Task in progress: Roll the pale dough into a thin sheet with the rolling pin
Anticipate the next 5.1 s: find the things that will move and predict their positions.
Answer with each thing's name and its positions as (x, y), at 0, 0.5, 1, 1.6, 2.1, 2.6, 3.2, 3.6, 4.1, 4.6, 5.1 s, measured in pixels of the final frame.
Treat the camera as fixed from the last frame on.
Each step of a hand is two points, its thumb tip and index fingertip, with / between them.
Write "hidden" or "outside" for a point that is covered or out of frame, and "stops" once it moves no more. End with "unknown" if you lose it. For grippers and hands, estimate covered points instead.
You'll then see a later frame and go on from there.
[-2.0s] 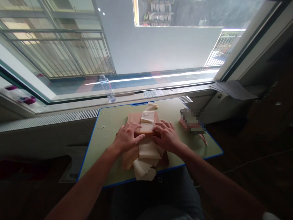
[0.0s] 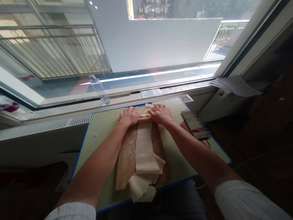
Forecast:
wooden rolling pin: (145, 120) (145, 132) (143, 134) (143, 126) (144, 135) (145, 140) (143, 127) (143, 128) (145, 138) (144, 133) (143, 125)
left hand: (139, 112)/(138, 108) (138, 130)/(137, 123) (137, 124)/(135, 118) (136, 112)/(134, 110) (137, 126)/(135, 119) (137, 136)/(133, 127) (137, 114)/(134, 110) (138, 117)/(135, 113) (138, 133)/(135, 124) (138, 126)/(134, 118) (136, 112)/(133, 108)
right hand: (149, 111)/(153, 105) (153, 131)/(155, 123) (148, 124)/(151, 117) (147, 110)/(152, 109) (151, 126)/(155, 116) (151, 134)/(155, 126) (145, 112)/(151, 108) (146, 116)/(152, 111) (149, 132)/(155, 123) (147, 124)/(153, 116) (145, 110)/(151, 108)

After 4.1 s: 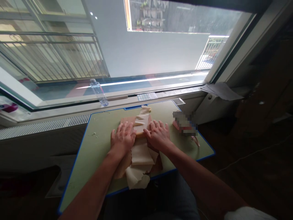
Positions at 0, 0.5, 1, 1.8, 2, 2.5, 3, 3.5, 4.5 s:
wooden rolling pin: (141, 135) (140, 131) (139, 125) (140, 133) (141, 137) (140, 128) (140, 122) (140, 126) (139, 125)
left hand: (134, 130)/(132, 123) (134, 124)/(131, 118) (133, 112)/(130, 110) (134, 126)/(132, 120) (135, 135)/(134, 127) (134, 120)/(131, 116) (133, 109)/(131, 108) (134, 117)/(131, 113) (135, 116)/(130, 113)
right hand: (144, 129)/(150, 122) (143, 123)/(149, 116) (142, 111)/(147, 109) (145, 126)/(150, 118) (146, 133)/(151, 124) (143, 119)/(149, 113) (141, 108)/(147, 104) (144, 115)/(150, 109) (142, 116)/(149, 110)

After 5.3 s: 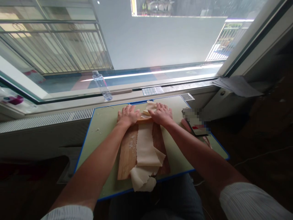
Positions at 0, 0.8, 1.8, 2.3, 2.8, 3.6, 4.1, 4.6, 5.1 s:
wooden rolling pin: (145, 121) (146, 129) (144, 120) (145, 128) (145, 133) (144, 121) (145, 127) (146, 131) (145, 121)
left hand: (139, 109)/(135, 106) (139, 125)/(136, 117) (138, 106)/(133, 104) (138, 121)/(135, 115) (138, 128)/(137, 119) (136, 107)/(135, 102) (139, 115)/(136, 110) (140, 121)/(137, 114) (138, 107)/(136, 105)
right hand: (149, 109)/(156, 102) (153, 123)/(154, 113) (149, 108)/(155, 100) (153, 119)/(157, 112) (153, 127)/(153, 118) (146, 106)/(153, 101) (148, 114)/(156, 107) (151, 122)/(157, 113) (148, 107)/(155, 102)

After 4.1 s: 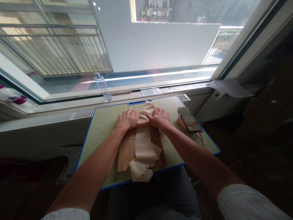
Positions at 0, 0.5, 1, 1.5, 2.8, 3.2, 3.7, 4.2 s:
wooden rolling pin: (143, 125) (144, 128) (143, 120) (143, 118) (144, 126) (143, 118) (143, 118) (144, 128)
left hand: (138, 114)/(135, 109) (138, 120)/(136, 113) (136, 106)/(135, 105) (136, 103)/(135, 103) (138, 120)/(135, 113) (139, 108)/(135, 104) (139, 107)/(135, 103) (137, 125)/(135, 118)
right hand: (146, 113)/(154, 107) (148, 120)/(155, 112) (146, 106)/(153, 102) (146, 102)/(152, 101) (149, 118)/(154, 112) (146, 108)/(153, 103) (147, 107)/(153, 101) (151, 123)/(157, 115)

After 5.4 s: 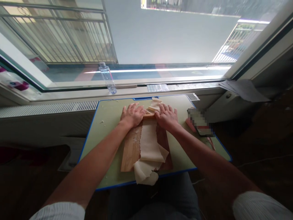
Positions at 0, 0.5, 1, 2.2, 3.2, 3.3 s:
wooden rolling pin: (149, 117) (150, 135) (147, 128) (148, 131) stops
left hand: (145, 110)/(143, 107) (143, 132)/(141, 132) (140, 119)/(138, 113) (142, 126)/(139, 120) (154, 110)/(152, 104) (155, 110)/(152, 104)
right hand: (156, 111)/(159, 104) (158, 126)/(159, 124) (154, 117)/(158, 108) (155, 127)/(158, 119) (157, 133)/(155, 128) (157, 133)/(155, 128)

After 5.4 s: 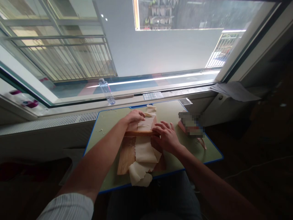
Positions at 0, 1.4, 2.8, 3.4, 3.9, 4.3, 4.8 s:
wooden rolling pin: (144, 133) (146, 128) (144, 124) (144, 122) (145, 125) (144, 120) (144, 120)
left hand: (147, 121)/(146, 117) (145, 113)/(145, 109) (136, 118)/(136, 114) (137, 115)/(137, 110) (137, 121)/(136, 116) (137, 113)/(136, 108) (137, 111)/(136, 107)
right hand: (153, 136)/(152, 131) (154, 131)/(153, 128) (149, 116)/(153, 113) (149, 112)/(155, 108) (152, 119)/(156, 116) (149, 110)/(154, 108) (150, 109)/(156, 105)

